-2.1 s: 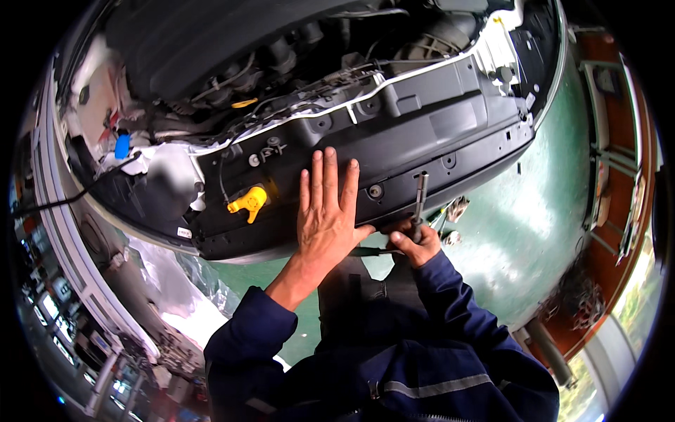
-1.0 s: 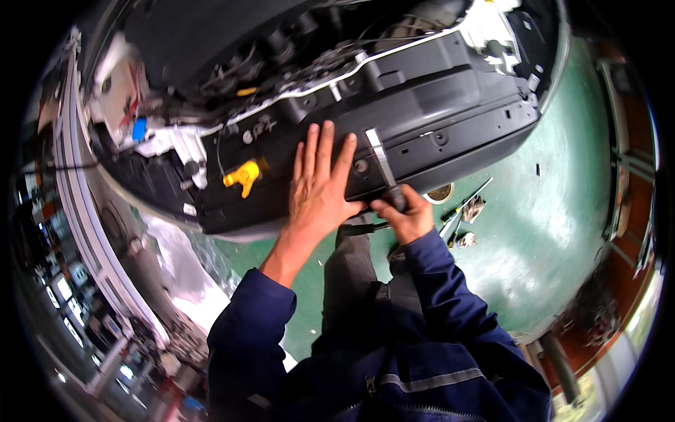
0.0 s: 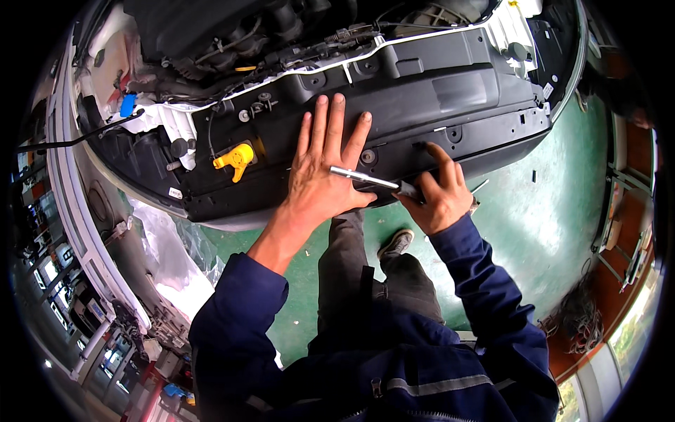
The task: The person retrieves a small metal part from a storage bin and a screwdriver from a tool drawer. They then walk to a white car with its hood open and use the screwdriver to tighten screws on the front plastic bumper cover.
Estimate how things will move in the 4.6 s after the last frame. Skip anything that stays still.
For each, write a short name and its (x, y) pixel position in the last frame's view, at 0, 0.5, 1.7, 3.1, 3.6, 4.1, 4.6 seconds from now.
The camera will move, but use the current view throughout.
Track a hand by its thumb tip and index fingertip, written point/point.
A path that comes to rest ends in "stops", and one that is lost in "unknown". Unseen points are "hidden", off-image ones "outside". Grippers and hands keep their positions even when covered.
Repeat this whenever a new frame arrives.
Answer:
black-handled socket screwdriver: (392, 187) (389, 173) (416, 178) (473, 179) (463, 186) (410, 172) (383, 157)
slim black hand tool: (382, 200) hidden hidden hidden (482, 160) (462, 92) hidden
metal screw with washer: (368, 156) (368, 156) (368, 156) (368, 156) (368, 156) (363, 159) (354, 155)
left hand: (365, 191)/(370, 113) (367, 189)/(372, 114) (349, 181)/(326, 167) (373, 190)/(370, 180) (379, 178)/(359, 185) (379, 193)/(387, 188) (392, 183)/(393, 174)
right hand: (408, 193)/(425, 185) (403, 186)/(419, 174) (413, 187)/(429, 173) (504, 219)/(517, 176) (497, 220)/(497, 179) (453, 200)/(431, 169) (434, 191)/(400, 136)

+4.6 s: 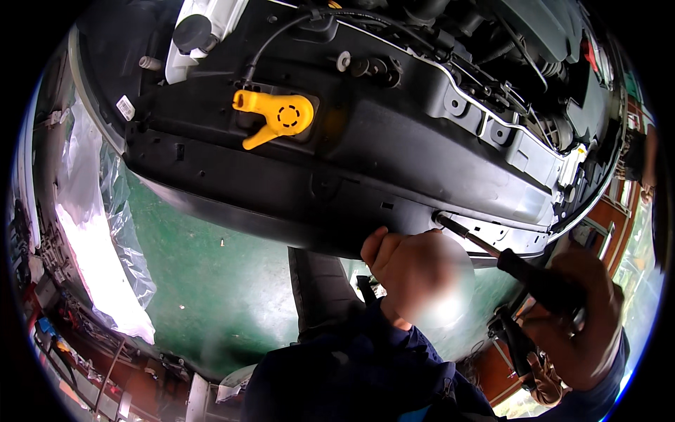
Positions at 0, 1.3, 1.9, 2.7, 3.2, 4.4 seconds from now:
black-handled socket screwdriver: (506, 260) (504, 272) (501, 266) (504, 273) stops
left hand: (447, 263)/(441, 248) (436, 259)/(431, 243) (436, 255)/(430, 252) (444, 244)/(438, 238) (438, 249)/(431, 240) (431, 249)/(426, 242)
right hand: (546, 322)/(564, 270) (528, 338)/(543, 315) (537, 326)/(550, 291) (550, 311)/(545, 290) (530, 328)/(547, 305) (543, 344)/(564, 296)

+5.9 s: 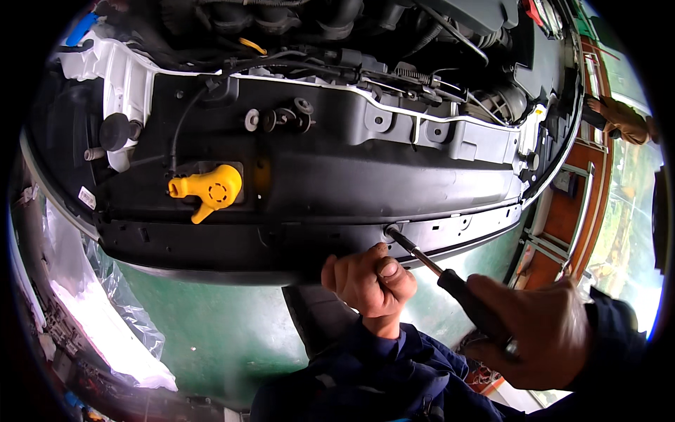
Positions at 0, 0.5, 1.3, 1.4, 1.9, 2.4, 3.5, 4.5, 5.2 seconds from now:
black-handled socket screwdriver: (449, 281) (449, 288) (447, 280) (441, 288) (442, 285) (440, 284) (439, 284) (451, 297) (446, 284)
slim black hand tool: hidden (576, 260) hidden hidden hidden hidden (582, 238) hidden hidden
metal screw with washer: (389, 230) (395, 240) (388, 232) (386, 233) (388, 237) (386, 235) (383, 241) (401, 263) (386, 239)
left hand: (383, 262)/(382, 255) (387, 262)/(385, 256) (379, 255)/(380, 252) (379, 255)/(377, 247) (383, 254)/(381, 248) (382, 255)/(380, 247) (384, 262)/(378, 257) (413, 254)/(401, 248) (384, 286)/(388, 285)
right hand: (480, 351)/(484, 288) (491, 345)/(478, 297) (478, 352)/(476, 280) (457, 364)/(472, 286) (466, 358)/(468, 289) (477, 346)/(467, 292) (491, 325)/(469, 296) (469, 360)/(473, 292) (484, 331)/(465, 277)

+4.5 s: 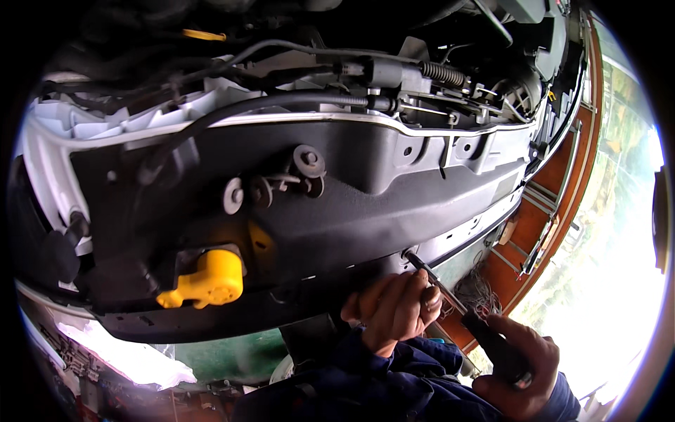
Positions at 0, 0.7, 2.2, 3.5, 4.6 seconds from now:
black-handled socket screwdriver: (469, 319) (465, 305) (469, 309) (470, 352) (503, 328)
metal screw with washer: (233, 195) (233, 195) (233, 195) (226, 241) (403, 266)
left hand: (435, 278)/(423, 271) (396, 287)/(397, 281) (351, 287)/(344, 277) (218, 306)/(214, 284) (415, 288)/(414, 262)
right hand: (482, 375)/(490, 316) (493, 339)/(482, 299) (476, 331)/(484, 292) (465, 372)/(486, 349) (492, 350)/(502, 333)

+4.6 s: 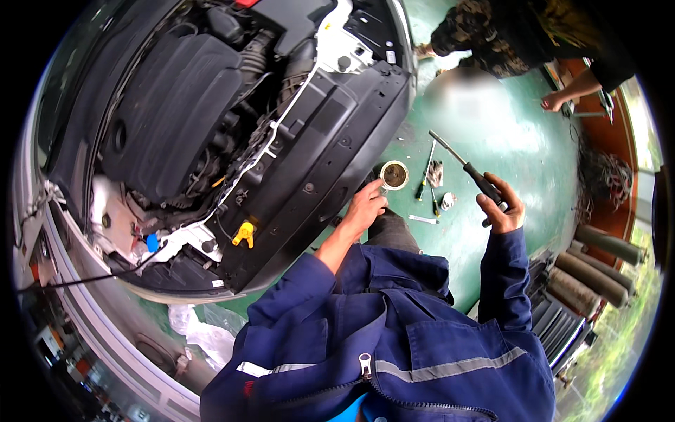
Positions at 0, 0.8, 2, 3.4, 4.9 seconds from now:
black-handled socket screwdriver: (471, 171) (436, 151) (402, 169) (386, 177) (371, 170)
metal screw with washer: (383, 192) hidden hidden (321, 180) (339, 141)
left hand: (377, 199)/(375, 185) (236, 197)/(229, 192) (247, 214)/(244, 210) (317, 180)/(323, 175) (353, 159)/(343, 148)
right hand: (479, 198)/(485, 176) (454, 174)/(455, 154) (424, 190)/(421, 166) (418, 189)/(405, 173) (383, 193)/(376, 162)

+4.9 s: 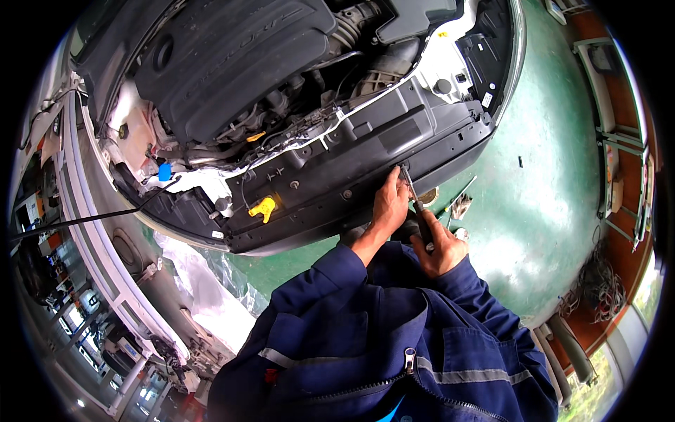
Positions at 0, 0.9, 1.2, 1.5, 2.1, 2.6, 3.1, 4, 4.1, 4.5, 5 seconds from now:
black-handled socket screwdriver: (418, 209) (431, 196) (434, 180) (433, 182) (435, 176) (434, 174) (427, 181) (432, 177) (430, 177) (426, 174) (422, 175)
slim black hand tool: hidden hidden (447, 252) (504, 164) (465, 242) (463, 243) (501, 169) (501, 140) (495, 142) hidden hidden
left hand: (405, 185)/(400, 167) (427, 190)/(431, 184) (420, 168)/(432, 171) (423, 164)/(432, 170) (422, 158)/(433, 165) (419, 172)/(440, 183) (410, 201)/(411, 198) (409, 195)/(413, 201) (411, 197)/(415, 201) (419, 200)/(422, 196) (379, 195)/(382, 179)
right hand: (418, 241)/(427, 211) (431, 222)/(436, 190) (442, 194)/(443, 183) (454, 208)/(436, 173) (441, 189)/(443, 179) (442, 183)/(446, 178) (456, 213)/(433, 176) (466, 201)/(442, 169) (464, 200)/(437, 169) (451, 197)/(432, 167) (446, 196)/(430, 168)

